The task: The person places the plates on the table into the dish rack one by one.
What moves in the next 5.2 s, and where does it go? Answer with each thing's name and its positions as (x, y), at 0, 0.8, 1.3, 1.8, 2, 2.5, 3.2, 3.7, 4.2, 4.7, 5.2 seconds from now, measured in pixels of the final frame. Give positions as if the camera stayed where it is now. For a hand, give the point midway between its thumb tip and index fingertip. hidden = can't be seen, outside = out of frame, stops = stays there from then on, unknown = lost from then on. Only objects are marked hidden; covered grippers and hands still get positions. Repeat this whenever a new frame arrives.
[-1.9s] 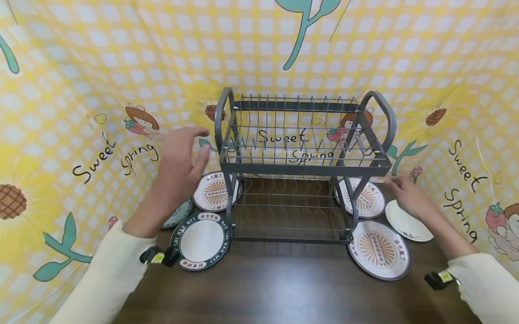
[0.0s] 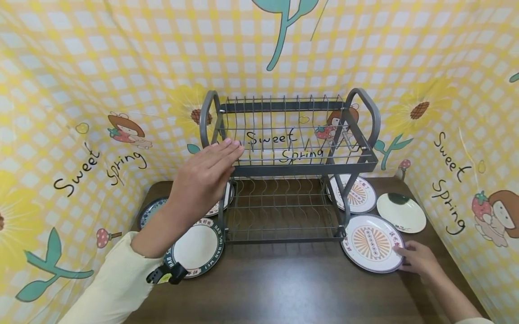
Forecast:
white plate with orange sunburst: (372, 243) (384, 230) (398, 211) (402, 196) (411, 189) (436, 168) (464, 117) (447, 86) (397, 78) (371, 85) (359, 97)
right hand: (385, 248) (396, 238) (409, 227) (414, 216) (420, 211) (442, 193) (471, 154) (445, 133) (406, 113) (383, 111) (371, 114)

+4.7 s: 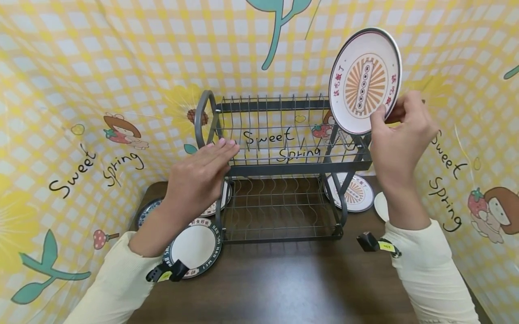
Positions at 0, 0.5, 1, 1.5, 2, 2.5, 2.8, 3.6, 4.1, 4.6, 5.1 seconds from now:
white plate with orange sunburst: (365, 83) (353, 95) (351, 99) (350, 100) (354, 101) stops
right hand: (377, 108) (365, 112) (361, 111) (361, 110) (364, 109) (359, 110) (360, 111) (363, 187) (350, 204) (352, 204) (347, 201)

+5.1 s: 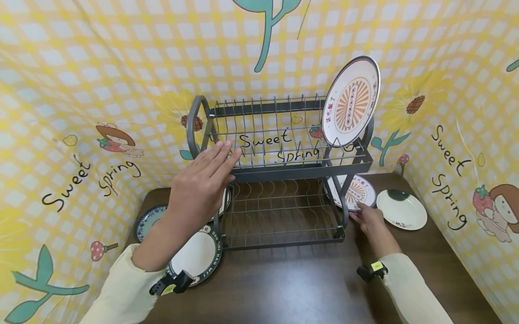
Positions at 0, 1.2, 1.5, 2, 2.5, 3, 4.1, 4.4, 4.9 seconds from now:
white plate with orange sunburst: (352, 193) (357, 195) (367, 194) (386, 190) (403, 194) (402, 201) (362, 196) (364, 177) (376, 120)
right hand: (348, 202) (360, 207) (371, 207) (393, 203) (415, 202) (415, 203) (389, 205) (393, 191) (403, 153)

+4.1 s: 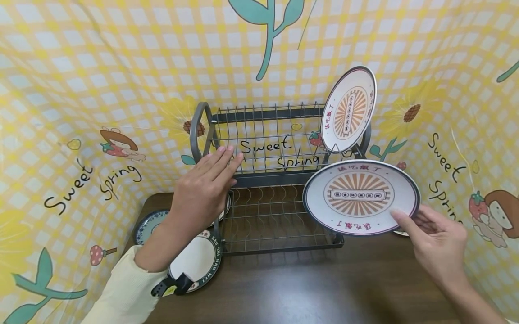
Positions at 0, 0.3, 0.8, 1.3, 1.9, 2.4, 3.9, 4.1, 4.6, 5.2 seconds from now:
white plate with orange sunburst: (360, 196) (362, 175) (380, 122) (363, 94) (340, 92) (330, 102) (333, 110) stops
right hand: (387, 208) (391, 194) (399, 158) (379, 130) (350, 112) (338, 119) (334, 120) (334, 120) (337, 119) (357, 161)

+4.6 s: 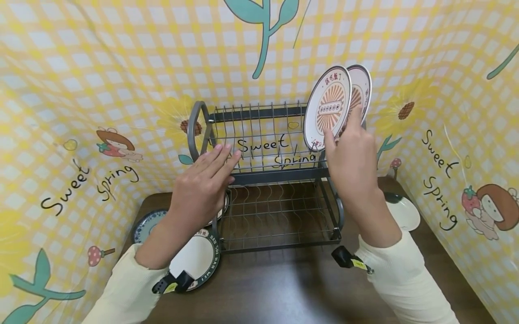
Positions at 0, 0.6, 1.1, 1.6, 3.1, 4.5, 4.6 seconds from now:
white plate with dark green lettered rim: (192, 258) (192, 258) (192, 258) (192, 258) hidden (181, 250) (182, 248)
left hand: (229, 162) (228, 163) (228, 164) (177, 178) unknown
right hand: (332, 116) (353, 158) (341, 165) stops

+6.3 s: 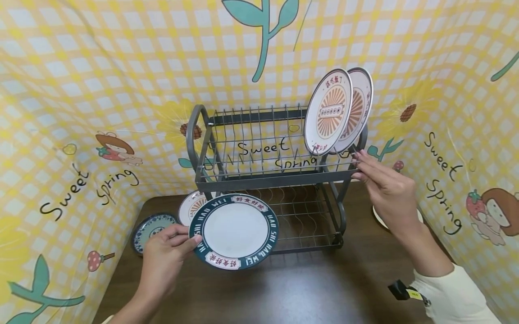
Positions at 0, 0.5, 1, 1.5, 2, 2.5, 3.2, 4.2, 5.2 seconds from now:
white plate with dark green lettered rim: (234, 230) (250, 226) (266, 221) (275, 221) (281, 213) (302, 173) (344, 96) (312, 100) (304, 112)
left hand: (193, 233) (206, 228) (220, 223) (226, 217) (212, 186) (221, 168) stops
right hand: (344, 169) (347, 174) (301, 213) (305, 227) (312, 226) unknown

